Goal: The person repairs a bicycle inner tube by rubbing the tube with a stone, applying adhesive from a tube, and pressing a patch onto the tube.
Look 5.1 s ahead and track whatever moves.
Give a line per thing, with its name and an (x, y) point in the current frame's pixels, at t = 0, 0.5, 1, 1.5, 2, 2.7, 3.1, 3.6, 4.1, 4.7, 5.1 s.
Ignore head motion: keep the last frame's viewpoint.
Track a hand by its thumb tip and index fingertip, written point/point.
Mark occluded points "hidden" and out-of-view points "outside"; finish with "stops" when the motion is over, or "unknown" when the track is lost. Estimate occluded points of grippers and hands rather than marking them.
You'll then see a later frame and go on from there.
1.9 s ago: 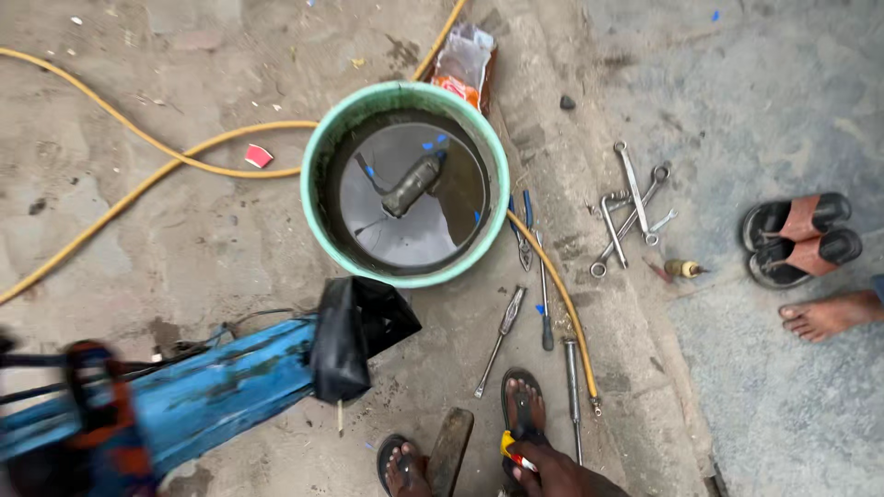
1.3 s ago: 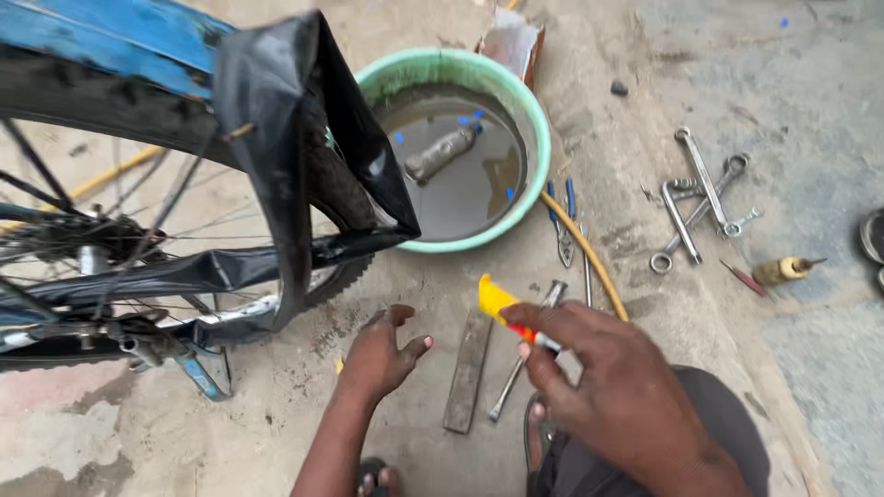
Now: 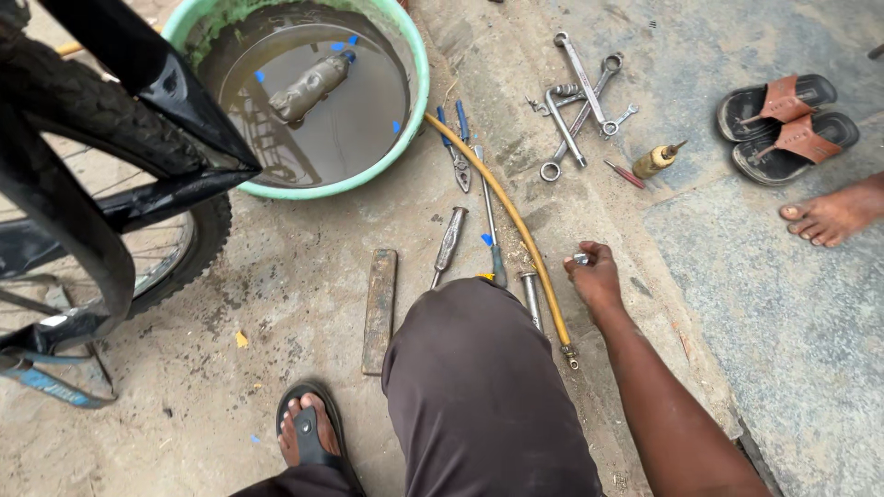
black rubber inner tube: (62, 207) (62, 207) (62, 207) (114, 155) (205, 463) (183, 490) outside outside (196, 441) (177, 496) outside
flat rectangular sanding stone: (378, 311) (378, 311) (378, 311) (378, 311) (378, 311) (378, 311) (378, 311) (378, 311) (378, 311) (378, 311) (394, 297)
small wooden matchstick: (52, 382) (52, 382) (52, 382) (223, 46) (285, 383) (287, 418) (274, 442) (395, 211) (267, 217) stops
right hand: (564, 262)/(577, 247) (541, 284)/(546, 266) (598, 222)/(564, 210) (429, 286)/(439, 239) (436, 285)/(451, 246) (57, 426)/(104, 390) outside (274, 286)/(282, 276) outside (244, 283)/(274, 277) (385, 319)/(411, 272)

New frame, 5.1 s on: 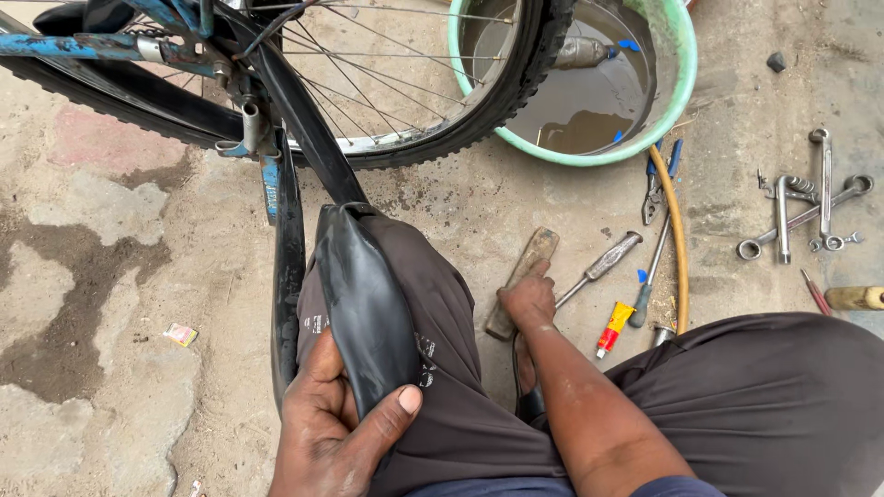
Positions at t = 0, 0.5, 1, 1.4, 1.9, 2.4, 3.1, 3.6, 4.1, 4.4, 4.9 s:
black rubber inner tube: (367, 311) (388, 334) (346, 293) (378, 298) (379, 294) (387, 306) (391, 300) (371, 274) (380, 234) (409, 306) (389, 287)
flat rectangular sanding stone: (525, 276) (607, 300) (381, 419) (379, 492) (345, 357) (322, 301) (385, 471) (359, 441) (384, 390) (449, 378) (390, 431)
left hand: (411, 387)/(383, 302) (406, 401)/(426, 353) (420, 434)/(431, 388) (433, 427)/(432, 395) (422, 409)/(410, 397) (419, 393)/(398, 395) (411, 403)/(392, 413) (417, 417)/(405, 397) (431, 413)/(421, 388) (415, 430)/(413, 374) (413, 418)/(410, 358)
right hand: (499, 289)/(544, 266) (648, 290)/(612, 239) (412, 363)/(418, 291) (416, 392)/(420, 319) (409, 278)/(422, 215) (408, 168)/(430, 102) (425, 431)/(444, 365) (390, 372)/(405, 312) (403, 370)/(409, 322) (452, 359)/(475, 309) (428, 398)/(434, 361)

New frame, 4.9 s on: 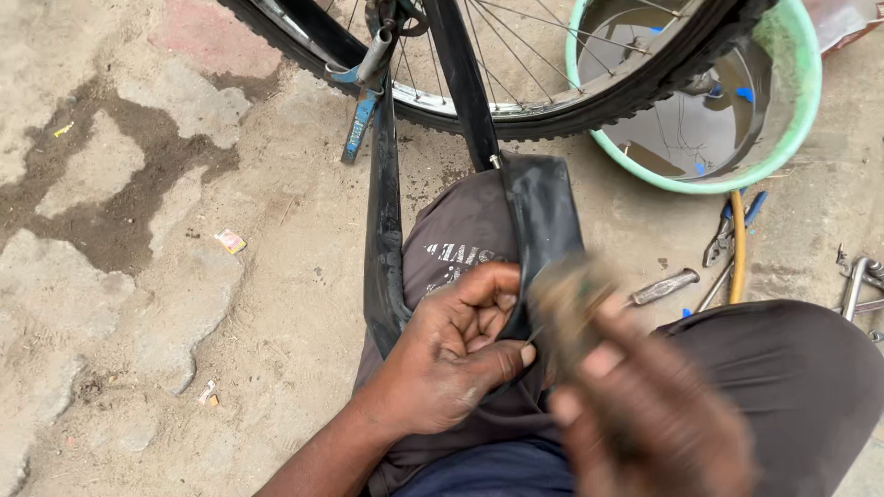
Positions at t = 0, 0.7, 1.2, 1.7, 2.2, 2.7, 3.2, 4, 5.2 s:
black rubber inner tube: (546, 228) (554, 255) (559, 256) (557, 260) (521, 262) (548, 263) (530, 257) (560, 288) (539, 270)
flat rectangular sanding stone: (587, 345) (622, 175) (664, 164) (714, 149) (699, 155) (769, 191) (673, 283) (706, 225) (598, 183)
left hand: (535, 358)/(548, 301) (553, 350)/(553, 309) (545, 358)/(552, 315) (543, 360)/(562, 296) (514, 357)/(528, 293) (531, 350)/(544, 277) (513, 349)/(518, 264) (536, 355)/(548, 257) (542, 367)/(553, 331)
right hand: (585, 337)/(627, 297) (613, 115)/(685, 62) (652, 131)/(745, 47) (691, 116)/(782, 68) (672, 119)/(748, 53) (664, 197)/(758, 134) (622, 249)/(695, 198) (723, 144)/(783, 102) (611, 136)/(672, 76)

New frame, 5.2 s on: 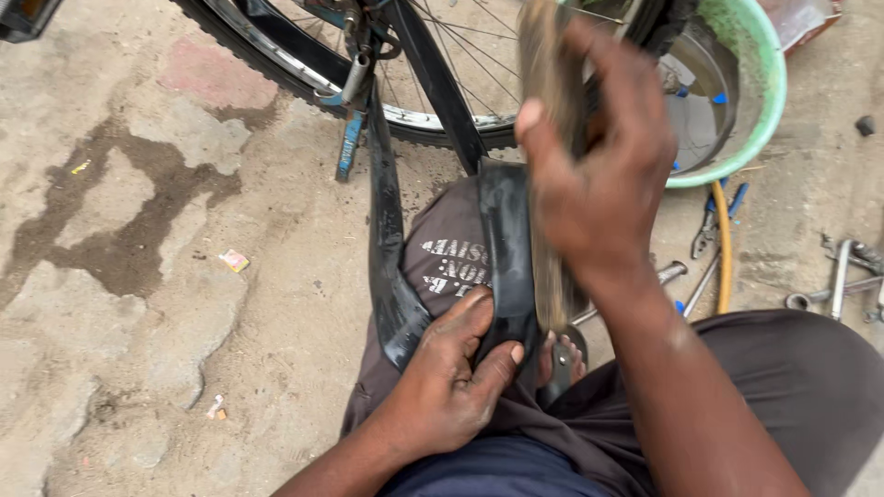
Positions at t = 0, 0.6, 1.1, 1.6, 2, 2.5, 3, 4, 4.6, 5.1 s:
black rubber inner tube: (508, 255) (491, 251) (493, 258) (493, 260) (499, 258) (499, 268) (480, 274) (490, 258) (532, 266) (511, 244)
flat rectangular sanding stone: (550, 166) (663, 151) (682, 164) (680, 187) (624, 117) (665, 121) (640, 156) (664, 182) (555, 378) (550, 341)
left hand: (517, 348)/(525, 312) (502, 343)/(514, 321) (502, 351)/(519, 291) (501, 361)/(526, 292) (503, 362)/(514, 285) (504, 364)/(514, 291) (485, 367)/(501, 295) (501, 356)/(518, 303) (526, 389)/(527, 368) (513, 354)/(536, 306)
right hand: (556, 121)/(604, 60) (654, 101)/(732, 35) (640, 152)/(724, 87) (622, 196)/(715, 140) (609, 71)/(682, 12) (649, 93)/(717, 33) (613, 141)/(683, 78) (614, 162)/(682, 110) (549, 370)/(576, 343) (539, 333)/(575, 298)

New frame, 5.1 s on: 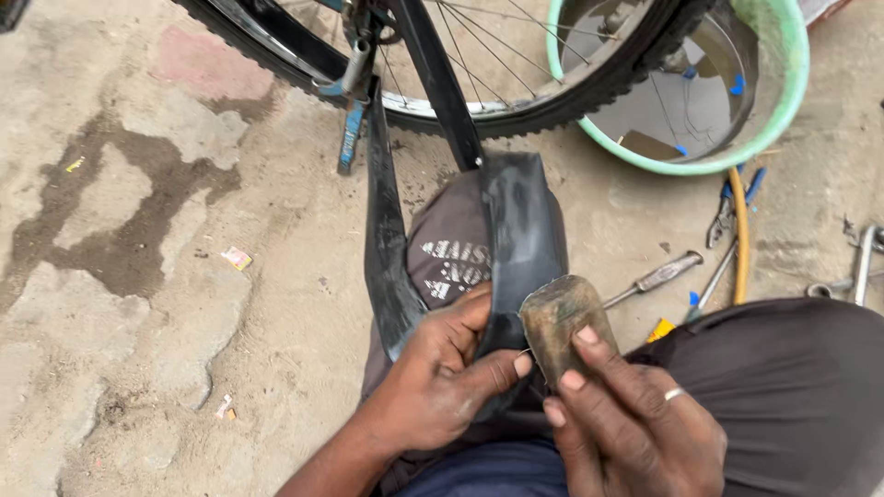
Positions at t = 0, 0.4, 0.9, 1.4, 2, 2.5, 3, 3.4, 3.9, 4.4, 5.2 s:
black rubber inner tube: (525, 237) (524, 246) (509, 241) (515, 252) (526, 230) (544, 195) (423, 299) (534, 237) (560, 236) (521, 227) (502, 249)
flat rectangular sanding stone: (573, 345) (692, 280) (664, 288) (616, 320) (541, 335) (538, 295) (563, 287) (563, 353) (580, 342) (541, 339) (723, 171)
left hand: (530, 356)/(553, 304) (534, 353)/(542, 317) (523, 352)/(539, 305) (511, 369)/(547, 324) (526, 359)/(544, 322) (529, 367)/(547, 337) (531, 353)/(554, 320) (533, 349)/(525, 332) (554, 359)/(569, 334) (527, 357)/(543, 326) (515, 346)/(508, 322)
right hand: (559, 335)/(601, 299) (622, 250)/(682, 210) (607, 305)/(666, 256) (580, 326)/(610, 307) (526, 341)/(550, 306) (514, 308)/(546, 258) (528, 253)/(570, 189) (543, 359)/(578, 319) (560, 359)/(594, 323) (535, 350)/(556, 324) (669, 169)/(742, 117)

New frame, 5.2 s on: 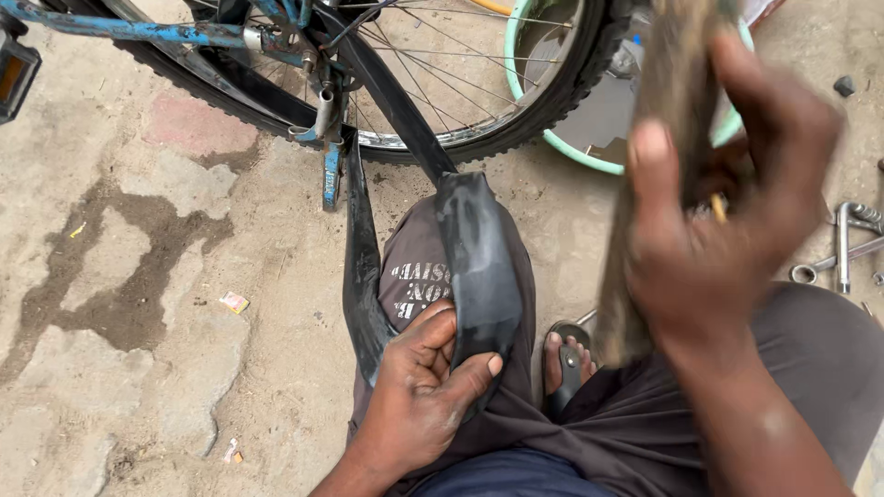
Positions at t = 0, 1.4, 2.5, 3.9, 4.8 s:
black rubber inner tube: (479, 269) (501, 274) (488, 280) (493, 289) (516, 286)
flat rectangular sanding stone: (656, 179) (578, 171) (608, 300) (631, 155) (552, 166)
left hand: (499, 363)/(490, 340) (511, 374)/(506, 345) (503, 393)/(510, 307) (504, 393)/(500, 312) (514, 382)/(507, 291)
right hand: (610, 182)/(662, 130) (560, 141)/(626, 80) (565, 285)/(607, 234) (621, 147)/(684, 97) (552, 86)/(597, 19)

